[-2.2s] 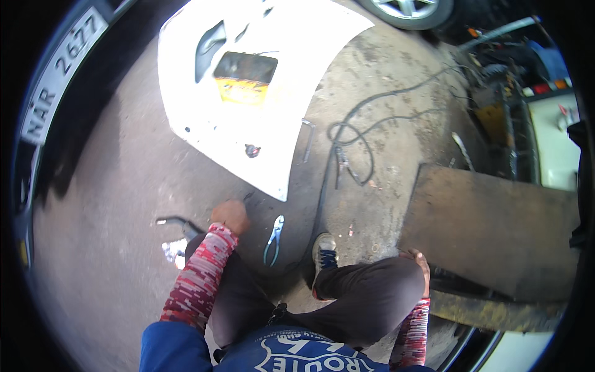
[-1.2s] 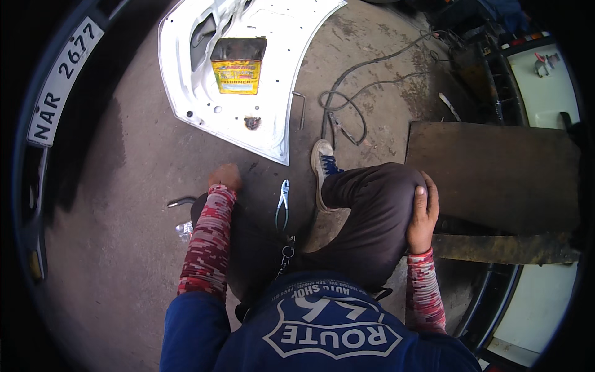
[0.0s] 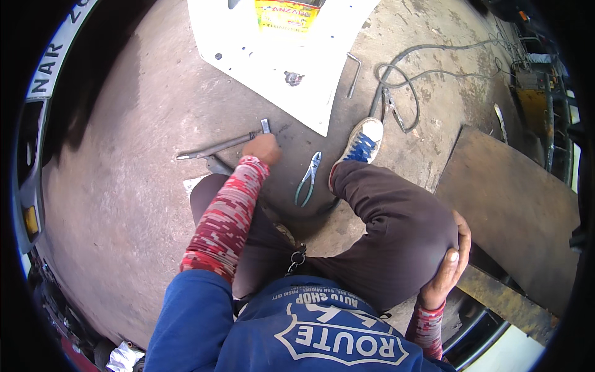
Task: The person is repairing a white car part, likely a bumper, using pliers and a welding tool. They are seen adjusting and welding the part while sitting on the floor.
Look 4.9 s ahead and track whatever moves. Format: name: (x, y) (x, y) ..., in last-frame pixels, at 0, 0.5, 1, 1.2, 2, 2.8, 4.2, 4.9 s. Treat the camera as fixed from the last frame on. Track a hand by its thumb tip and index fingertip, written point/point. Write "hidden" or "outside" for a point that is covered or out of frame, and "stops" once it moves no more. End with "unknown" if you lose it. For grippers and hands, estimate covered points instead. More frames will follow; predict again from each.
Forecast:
slip-joint pliers with teal handles: (310, 176) (313, 174) (274, 132) (276, 107) (269, 95) (270, 100) stops
metal-handled hammer: (232, 142) (224, 130) stops
left hand: (275, 152)/(268, 148) (315, 196)/(302, 183) (268, 161)/(270, 159) (264, 139)/(262, 133) (247, 122)/(243, 101) (251, 130)/(253, 122) (254, 135)/(254, 128) (248, 128)/(250, 122)
right hand: (454, 251)/(453, 217) (452, 267)/(449, 228) (296, 131)/(299, 146) (267, 109)/(266, 132) (264, 93)/(249, 103) (265, 100)/(254, 105) (270, 116)/(264, 128) (275, 137)/(271, 145)

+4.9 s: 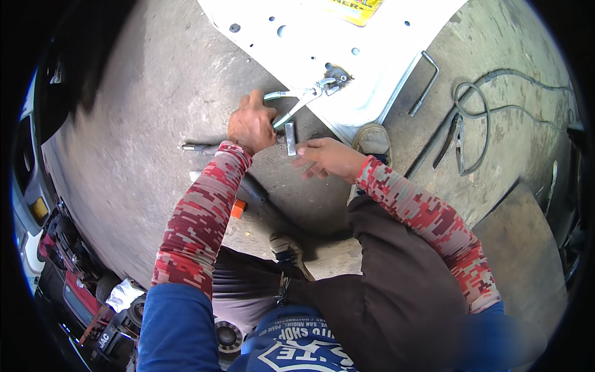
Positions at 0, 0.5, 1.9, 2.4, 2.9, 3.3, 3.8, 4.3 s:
slip-joint pliers with teal handles: (297, 100) (306, 107) (311, 110) (304, 103) (311, 102) (321, 101) (319, 101) (322, 105)
left hand: (268, 127)/(272, 118) (286, 136)/(286, 128) (290, 139)/(291, 132) (281, 129)/(280, 120) (291, 129)/(281, 107) (294, 137)/(285, 124) (280, 133)/(274, 120) (292, 144)/(283, 132)
right hand: (299, 150)/(295, 153) (343, 169)/(346, 166) (347, 164)/(351, 163) (336, 154)/(341, 157) (282, 128)/(248, 106) (287, 131)/(268, 122) (276, 122)/(257, 107) (285, 136)/(264, 126)

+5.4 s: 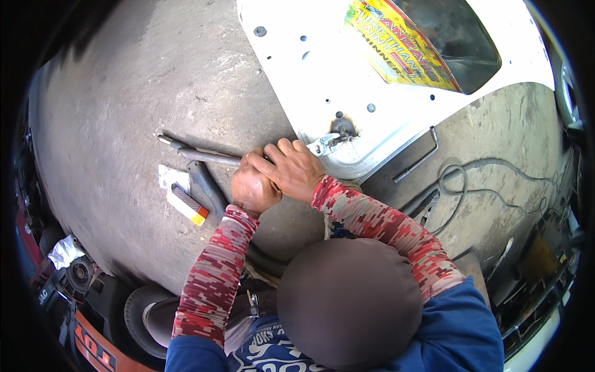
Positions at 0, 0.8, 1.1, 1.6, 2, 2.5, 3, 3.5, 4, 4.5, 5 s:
slip-joint pliers with teal handles: (316, 148) (316, 138) (322, 149) (322, 144) (322, 143) (332, 154) (321, 133) (331, 156) (324, 132) (325, 148) (327, 150)
left hand: (276, 177)/(272, 163) (266, 155)/(263, 140) (284, 180)/(278, 166) (273, 167)/(269, 151) (274, 167)/(270, 154) (305, 197)/(292, 179) (259, 148)/(256, 130) (302, 200)/(290, 184) (261, 140)/(259, 128) (280, 180)/(272, 171) (287, 191)/(279, 175)
right hand: (274, 171)/(252, 155) (264, 148)/(249, 126) (280, 175)/(259, 163) (273, 160)/(253, 140) (273, 158)/(253, 142) (295, 188)/(272, 180) (261, 142)/(252, 113) (291, 191)/(266, 184) (261, 137)/(250, 110) (278, 170)/(256, 155) (285, 180)/(260, 169)

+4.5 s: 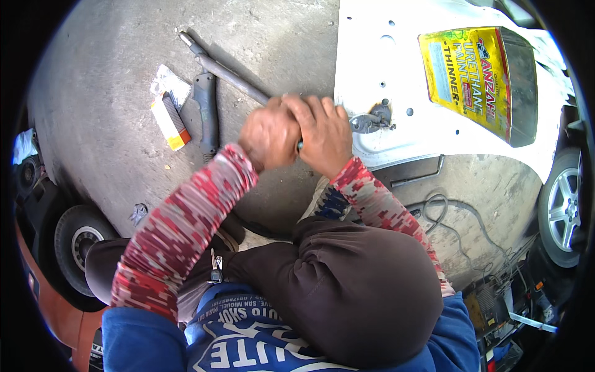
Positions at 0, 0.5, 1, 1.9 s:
slip-joint pliers with teal handles: (358, 124) (358, 127) (372, 107) (261, 87)
thin metal nail: (388, 126) (388, 126) (385, 128) (342, 58)
left hand: (293, 134)/(290, 121) (295, 149)/(295, 129) (312, 61)/(311, 53) (222, 110)/(224, 78)
right hand: (298, 123)/(289, 96) (301, 136)/(286, 112) (313, 64)/(356, 28) (319, 198)/(314, 188)

